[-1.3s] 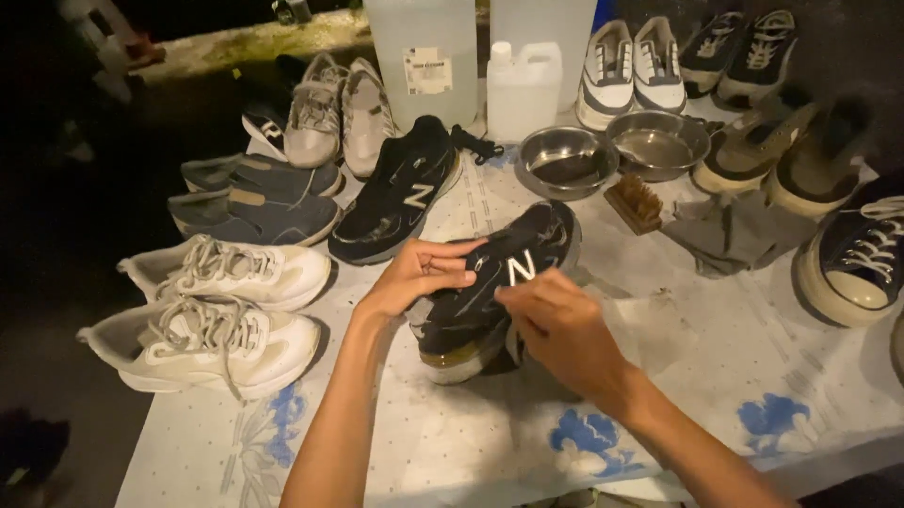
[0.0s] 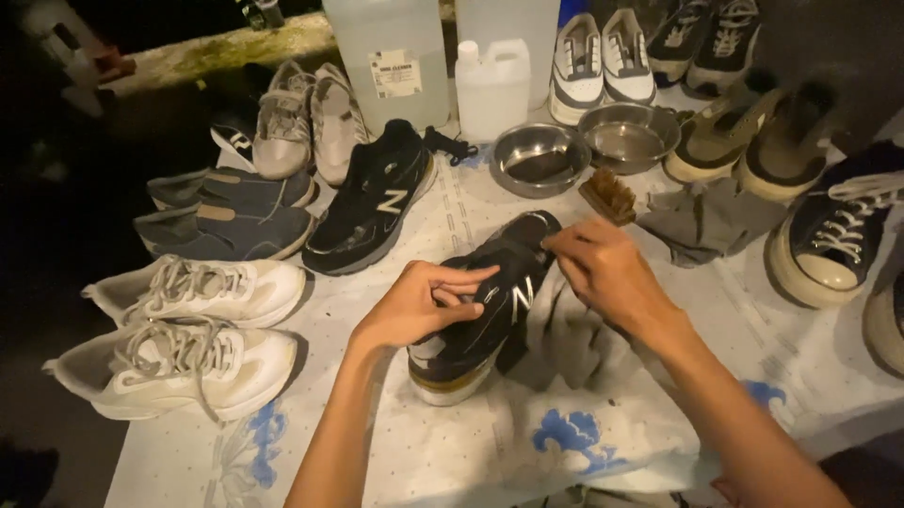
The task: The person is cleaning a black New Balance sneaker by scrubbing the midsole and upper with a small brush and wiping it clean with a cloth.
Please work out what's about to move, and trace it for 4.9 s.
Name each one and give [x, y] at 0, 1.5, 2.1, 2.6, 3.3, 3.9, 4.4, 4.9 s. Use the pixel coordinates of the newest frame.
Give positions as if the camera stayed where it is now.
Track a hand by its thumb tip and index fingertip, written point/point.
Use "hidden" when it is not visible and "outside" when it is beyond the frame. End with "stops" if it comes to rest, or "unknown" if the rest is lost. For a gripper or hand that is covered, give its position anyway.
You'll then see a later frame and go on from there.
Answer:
grey wiping cloth: [568, 336] [568, 347] [568, 344] [564, 352] [557, 353] [549, 354] stops
left hand: [487, 312]/[497, 268] [503, 317]/[504, 299] [483, 297]/[490, 276] [492, 307]/[501, 282] [498, 305]/[502, 283] [493, 302]/[497, 273] stops
right hand: [558, 251]/[549, 249] [566, 277]/[563, 268] [584, 273]/[576, 266] [544, 270]/[541, 262] [543, 273]/[535, 267] [539, 285]/[529, 279] [520, 291]/[516, 254] [526, 290]/[527, 250]

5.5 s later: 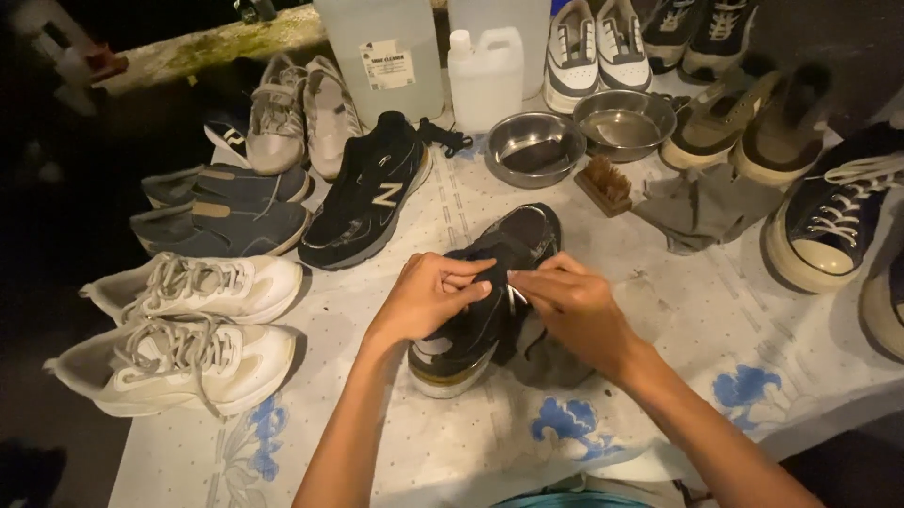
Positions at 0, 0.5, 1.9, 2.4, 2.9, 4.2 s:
black New Balance sneaker: [484, 296] [483, 295] [467, 280] [464, 279] stops
grey wiping cloth: [544, 353] [541, 354] [545, 338] [529, 339] [528, 333] [577, 315]
left hand: [481, 290]/[489, 264] [484, 287]/[488, 263] [437, 258]/[442, 234] [433, 254]/[441, 230] [432, 252]/[440, 228] [423, 305]/[436, 240]
right hand: [520, 284]/[509, 284] [540, 301]/[517, 301] [538, 259]/[528, 247] [523, 268]/[511, 257] [526, 270]/[511, 258] [501, 286]/[488, 267]

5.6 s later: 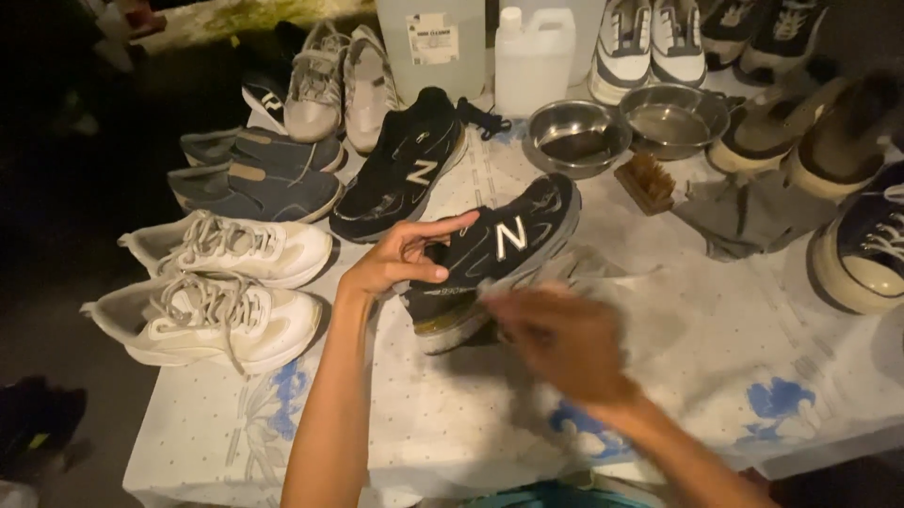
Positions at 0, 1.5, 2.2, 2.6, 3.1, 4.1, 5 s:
black New Balance sneaker: [492, 258] [501, 266] stops
grey wiping cloth: [586, 279] [690, 313] stops
small wooden brush: [646, 183] [688, 62] [664, 104] [663, 109] [670, 94] [705, 33] [678, 92]
left hand: [452, 286]/[469, 218] [455, 287]/[483, 234] [458, 298]/[484, 237] [454, 298]/[478, 235] [462, 308]/[488, 233] [462, 295]/[489, 240] [455, 300]/[480, 228]
right hand: [509, 319]/[493, 314] [713, 72]/[741, 37] [663, 111]/[660, 92] [659, 119]/[659, 103] [675, 97]/[672, 82] [710, 46]/[699, 39] [684, 87]/[683, 88]

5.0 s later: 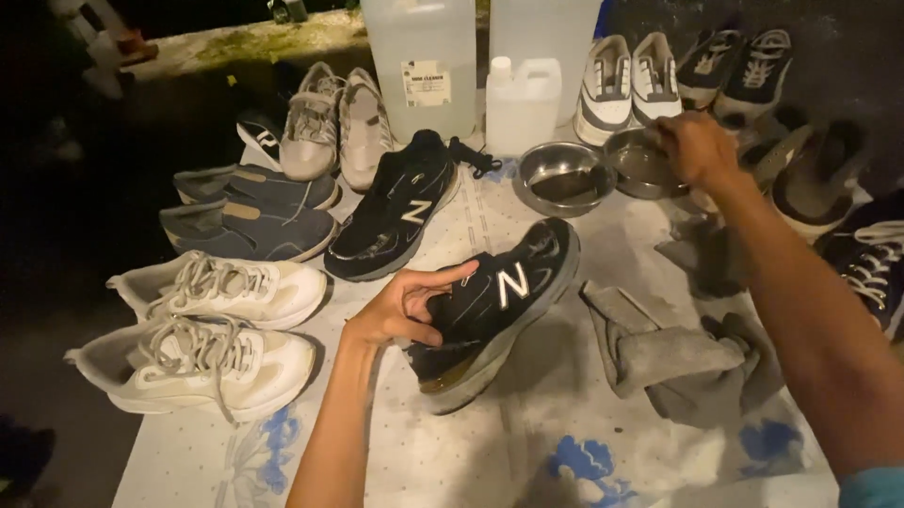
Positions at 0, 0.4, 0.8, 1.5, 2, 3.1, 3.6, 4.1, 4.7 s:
black New Balance sneaker: [494, 310] [500, 312] [512, 321] [510, 321] [510, 322] [511, 323] [511, 322] [509, 320] [488, 299]
small wooden brush: [655, 138] [691, 88] [697, 79] [680, 107] [669, 128] [665, 119] [665, 120] [639, 116] [549, 284]
left hand: [447, 343]/[471, 271] [444, 338]/[470, 272] [435, 350]/[490, 289] [458, 350]/[495, 282] [457, 353]/[489, 286] [459, 353]/[491, 283] [460, 352]/[491, 285] [458, 347]/[488, 283] [453, 328]/[467, 257]
right hand: [661, 133]/[660, 134] [695, 104]/[706, 69] [710, 90]/[707, 82] [687, 138]/[690, 89] [658, 131]/[657, 117] [672, 109]/[666, 121] [673, 120]/[665, 120] [644, 119]/[635, 108] [586, 293]/[530, 284]

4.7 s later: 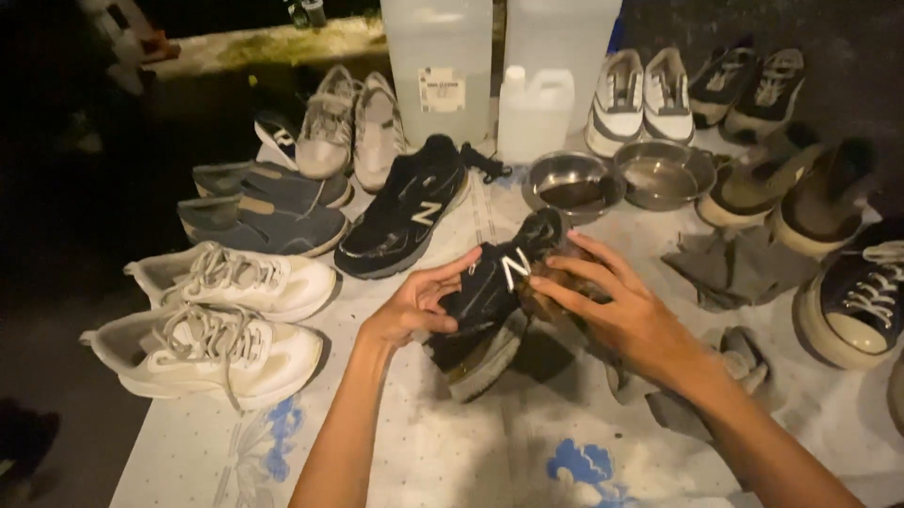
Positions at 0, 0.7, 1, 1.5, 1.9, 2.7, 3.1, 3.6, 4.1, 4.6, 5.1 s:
black New Balance sneaker: [496, 299] [501, 301] [504, 304] [502, 303] [499, 301] [502, 304] [509, 302] [509, 304] [510, 308] [511, 315] [507, 306]
small wooden brush: [557, 286] [546, 292] [558, 282] [551, 300] [555, 289] [605, 239] [619, 224] [606, 230] [570, 252] [577, 252] [521, 327]
left hand: [460, 326]/[476, 258] [465, 353]/[482, 254] [471, 349]/[485, 253] [467, 350]/[483, 254] [463, 346]/[479, 253] [464, 345]/[482, 252] [471, 350]/[488, 256] [471, 350]/[490, 259] [488, 358]/[503, 262] [494, 367]/[508, 268] [480, 371]/[508, 265]
right hand: [594, 296]/[538, 285] [527, 324]/[523, 285] [545, 309]/[559, 257] [525, 325]/[543, 279] [536, 320]/[553, 274] [580, 257]/[601, 220] [600, 237]/[621, 200] [591, 249]/[612, 204] [549, 280]/[561, 229] [554, 283]/[564, 238] [506, 366]/[514, 307]

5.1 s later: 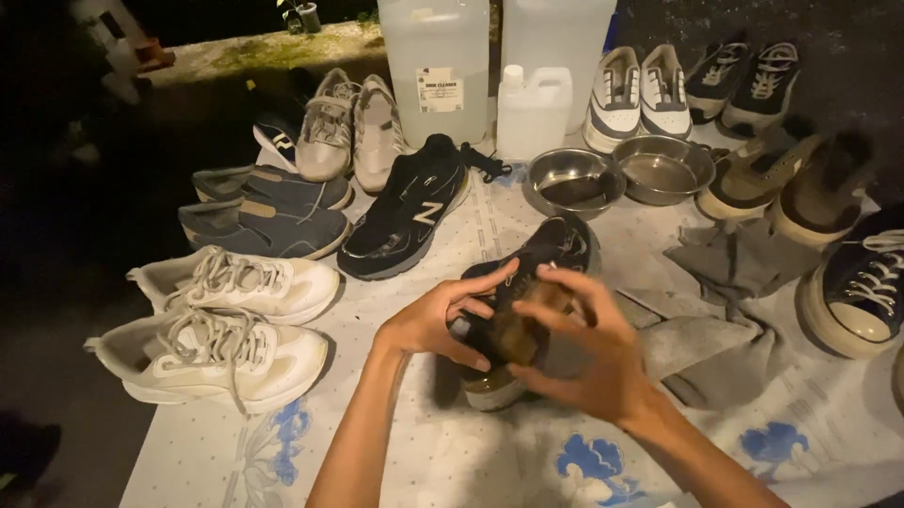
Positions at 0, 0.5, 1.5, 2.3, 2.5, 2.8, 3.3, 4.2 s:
black New Balance sneaker: [514, 303] [513, 306] [515, 306] [522, 310] [528, 311] stops
small wooden brush: [528, 325] [558, 284] [563, 288] [568, 251] [602, 225] [589, 233] [616, 205] [621, 213]
left hand: [488, 368]/[514, 263] [499, 368]/[515, 258] [499, 374]/[522, 256] [506, 381]/[523, 262] [504, 384]/[524, 268] [510, 383]/[530, 270] [511, 388]/[536, 273] [506, 373]/[527, 263]
right hand: [514, 364]/[521, 304] [545, 313]/[547, 262] [546, 321]/[552, 270] [553, 276]/[562, 230] [584, 246]/[597, 209] [577, 260]/[576, 216] [594, 237]/[600, 193] [605, 246]/[604, 201]

